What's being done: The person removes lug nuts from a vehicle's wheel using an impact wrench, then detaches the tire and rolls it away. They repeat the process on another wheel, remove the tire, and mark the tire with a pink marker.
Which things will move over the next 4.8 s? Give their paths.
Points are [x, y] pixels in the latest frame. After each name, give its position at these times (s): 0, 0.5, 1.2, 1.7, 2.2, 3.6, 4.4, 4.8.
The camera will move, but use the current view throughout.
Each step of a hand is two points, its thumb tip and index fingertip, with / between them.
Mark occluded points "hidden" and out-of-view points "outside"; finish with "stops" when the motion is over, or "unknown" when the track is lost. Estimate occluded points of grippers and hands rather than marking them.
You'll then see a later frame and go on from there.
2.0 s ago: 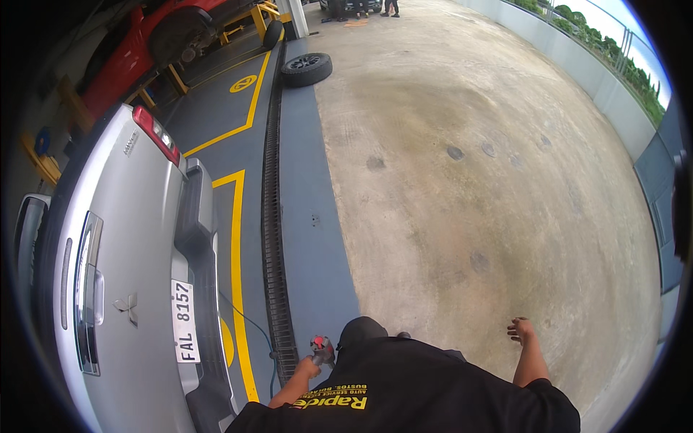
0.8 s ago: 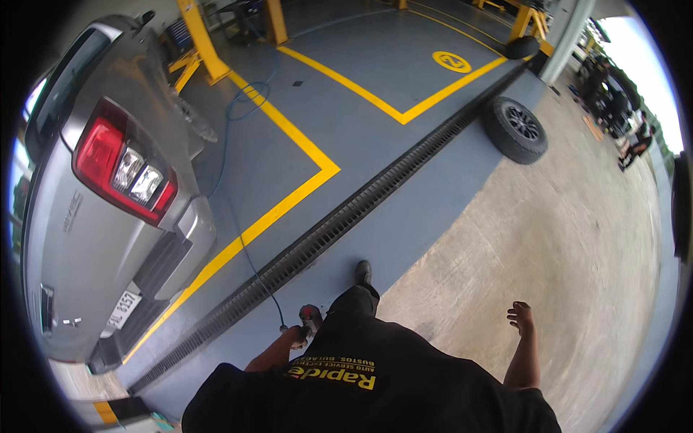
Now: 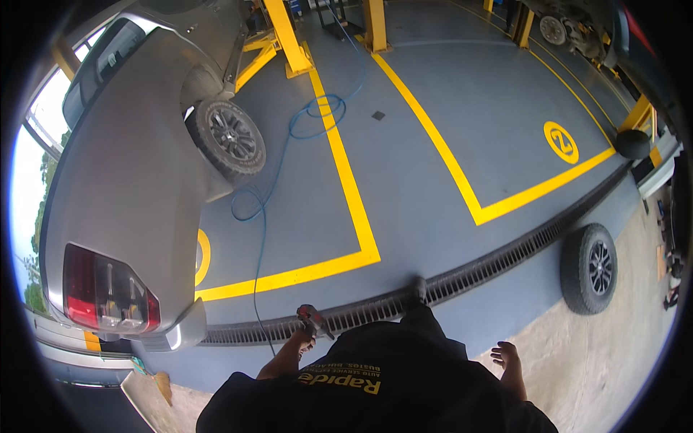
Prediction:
red and grey impact wrench: [310, 318] [314, 224] [324, 117] [343, 19] [384, 12] [371, 28] [374, 32] [368, 19]
blue air hose: [314, 117] [322, 91] [324, 62] [319, 24] [314, 44] [303, 33] [301, 37] [299, 31]
left hand: [316, 344]/[315, 338] [364, 257]/[361, 260] [334, 117]/[337, 121] [347, 29]/[342, 27] outside outside stops
right hand: [499, 344]/[497, 342] [501, 196]/[499, 199] [406, 64]/[405, 70] [339, 27]/[338, 34] [392, 20]/[389, 21] [374, 33]/[373, 33] [376, 37]/[376, 37] [371, 25]/[371, 26]

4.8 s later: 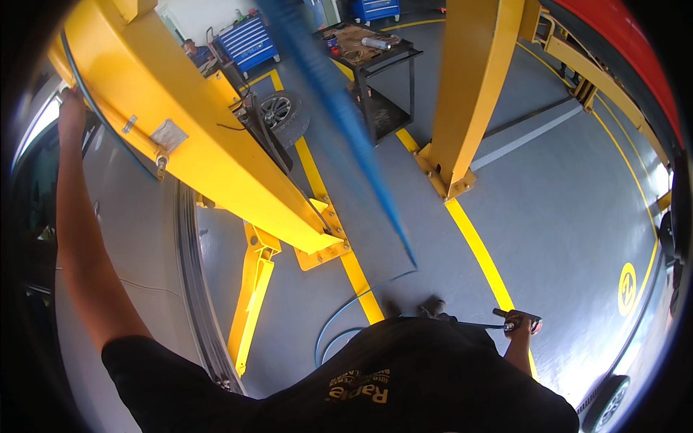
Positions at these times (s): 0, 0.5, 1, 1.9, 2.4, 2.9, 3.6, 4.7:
red and grey impact wrench: [522, 320] [547, 264] [519, 225] [355, 333] [345, 301] [349, 288] [360, 320] [360, 320]
blue air hose: [341, 319] [357, 356] [385, 381] [336, 403] [347, 362] [370, 345] [347, 344] [347, 344]
left hand: [77, 87]/[71, 94] [150, 201]/[142, 198] [455, 391]/[457, 391] [418, 414]/[421, 410] [422, 380]/[424, 378] [371, 341]/[374, 343] [465, 347]/[466, 347] outside
right hand: [517, 314]/[516, 315] [543, 260]/[544, 265] [543, 203]/[529, 197] [376, 321]/[376, 315] [356, 294]/[346, 288] [359, 282]/[351, 277] [388, 302]/[389, 298] outside

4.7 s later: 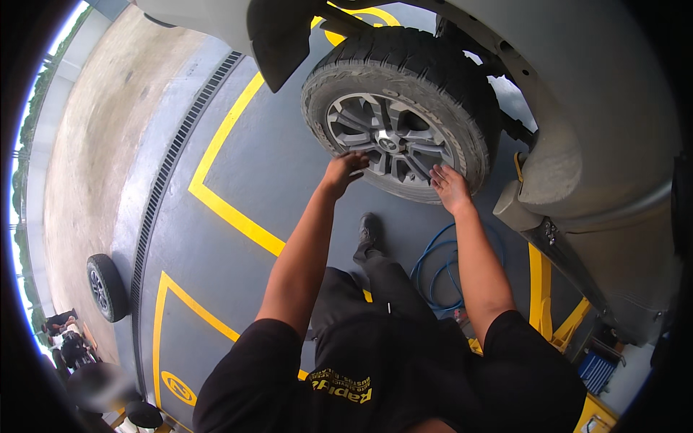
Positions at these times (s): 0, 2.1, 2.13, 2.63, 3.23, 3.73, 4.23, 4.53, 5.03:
alloy wheel with off-road tire: [398, 119] [309, 272] [311, 272] [294, 270] [288, 258] [281, 246] [269, 243] [268, 255] [278, 257]
left hand: [360, 156]/[365, 154] [264, 279]/[279, 274] [263, 282]/[278, 277] [237, 278]/[255, 270] [223, 267]/[231, 258] [213, 258]/[217, 251] [214, 271]/[217, 263] [210, 274]/[212, 269] [231, 279]/[232, 269]
right hand: [447, 168]/[442, 166] [375, 327]/[384, 318] [377, 319]/[388, 310] [338, 291]/[347, 280] [327, 299]/[338, 289] [301, 278]/[314, 270] [291, 268]/[308, 258] [287, 280]/[303, 268] [320, 294]/[331, 281]

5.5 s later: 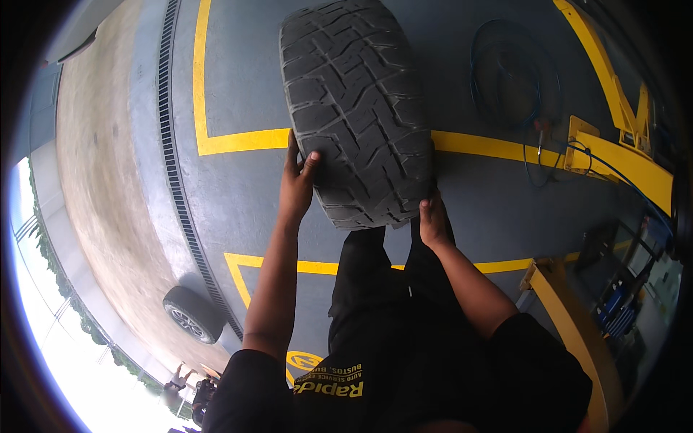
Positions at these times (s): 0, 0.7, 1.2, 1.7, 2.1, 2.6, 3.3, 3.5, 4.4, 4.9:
alloy wheel with off-road tire: [355, 117] [410, 156] [407, 139] [385, 149] [376, 122] [353, 49] [338, 25] [332, 15] outside outside
left hand: [317, 151]/[292, 131] [412, 206]/[390, 167] [386, 227]/[372, 204] [337, 191]/[333, 175] [315, 144]/[317, 133] [257, 68]/[266, 77] [267, 7]/[270, 22] outside outside outside
right hand: [426, 203]/[432, 182] [484, 199]/[465, 187] [489, 200]/[473, 188] [479, 198]/[468, 185] [479, 148]/[489, 145] [408, 20]/[420, 7] outside outside outside outside

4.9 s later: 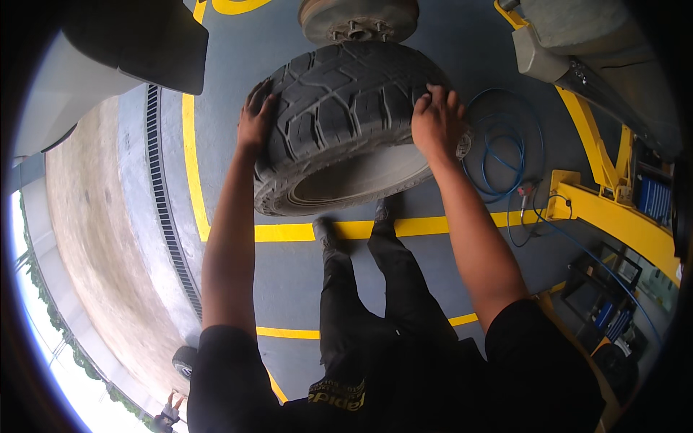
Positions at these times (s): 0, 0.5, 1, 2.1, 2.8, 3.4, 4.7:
alloy wheel with off-road tire: [357, 128] [343, 113] [342, 120] [305, 173] [331, 111] [387, 67] [419, 134]
left hand: [272, 97]/[268, 83] [242, 128]/[239, 110] [225, 137]/[222, 131] [274, 233]/[259, 220] [336, 130]/[281, 136] [362, 78]/[310, 68] [414, 205]/[405, 209]
right hand: [425, 98]/[432, 89] [396, 121]/[406, 111] [374, 132]/[384, 119] [347, 179]/[366, 139] [349, 70]/[356, 43] [378, 52]/[381, 28] [443, 364]/[433, 364]

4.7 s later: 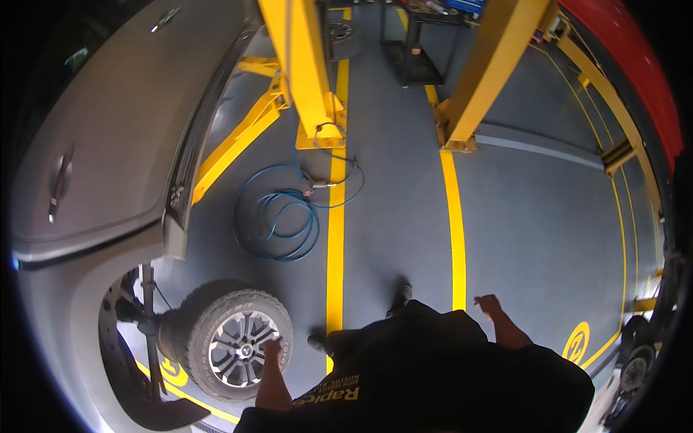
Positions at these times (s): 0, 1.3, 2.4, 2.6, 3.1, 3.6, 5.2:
left hand: [282, 341]/[284, 346] [381, 44]/[380, 49] [330, 5]/[329, 7] [318, 5]/[316, 7] [327, 2]/[326, 4] outside outside
right hand: [474, 300]/[476, 306] [457, 67]/[456, 72] outside outside outside outside outside

